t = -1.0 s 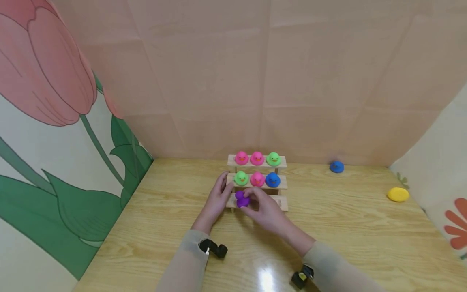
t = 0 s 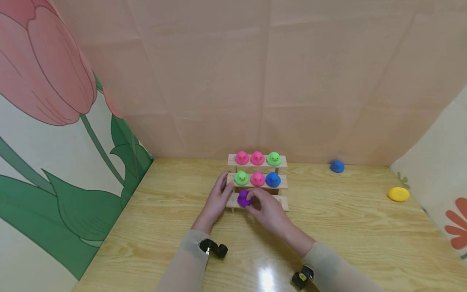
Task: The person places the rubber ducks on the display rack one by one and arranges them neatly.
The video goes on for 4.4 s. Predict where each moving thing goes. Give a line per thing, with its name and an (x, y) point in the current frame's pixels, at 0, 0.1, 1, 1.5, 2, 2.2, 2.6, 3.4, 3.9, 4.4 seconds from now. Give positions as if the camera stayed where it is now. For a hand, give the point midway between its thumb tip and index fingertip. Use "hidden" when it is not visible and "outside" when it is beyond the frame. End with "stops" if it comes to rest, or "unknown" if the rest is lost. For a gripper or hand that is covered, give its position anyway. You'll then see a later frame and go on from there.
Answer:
right hand: (254, 205) (254, 205) (254, 202) (252, 202) (251, 202) (251, 202) (255, 203) (303, 189) (327, 174) (336, 168)

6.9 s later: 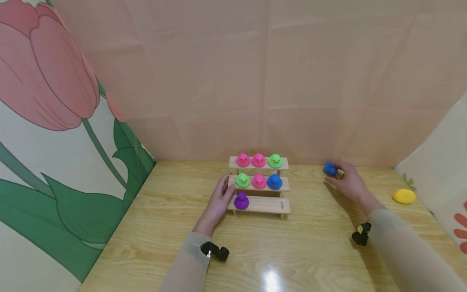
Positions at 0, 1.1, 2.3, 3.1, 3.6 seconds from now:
blue rubber duck: (331, 169) (325, 174) (322, 180) (312, 186) (294, 197)
right hand: (336, 171) (332, 175) (330, 180) (320, 186) (302, 198)

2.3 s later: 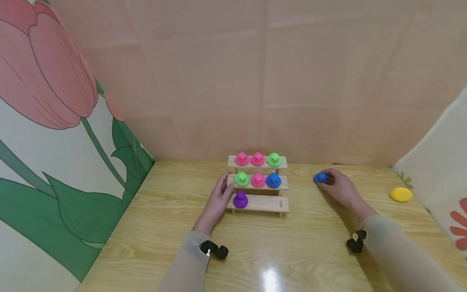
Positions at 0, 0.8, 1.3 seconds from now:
blue rubber duck: (320, 178) (310, 185) (292, 195)
right hand: (328, 178) (318, 185) (301, 197)

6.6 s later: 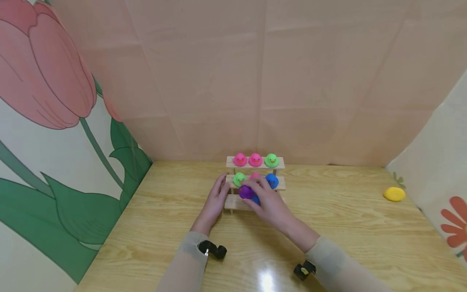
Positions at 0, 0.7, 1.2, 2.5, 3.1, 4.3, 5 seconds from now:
purple rubber duck: (246, 192) (241, 202) stops
right hand: (250, 192) (248, 202) (244, 202) (285, 191) (340, 185) (404, 187) (406, 192)

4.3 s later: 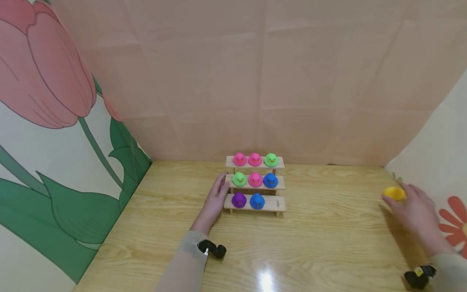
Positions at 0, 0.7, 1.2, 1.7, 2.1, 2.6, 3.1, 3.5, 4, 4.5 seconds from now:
yellow rubber duck: (394, 193) (393, 194) (388, 195) (383, 195) (364, 187) (338, 185) (318, 190) (305, 195) (293, 197) (283, 202)
right hand: (403, 187) (404, 192) (398, 193) (389, 190) (367, 184) (342, 184) (322, 189) (305, 193) (296, 197) (288, 203)

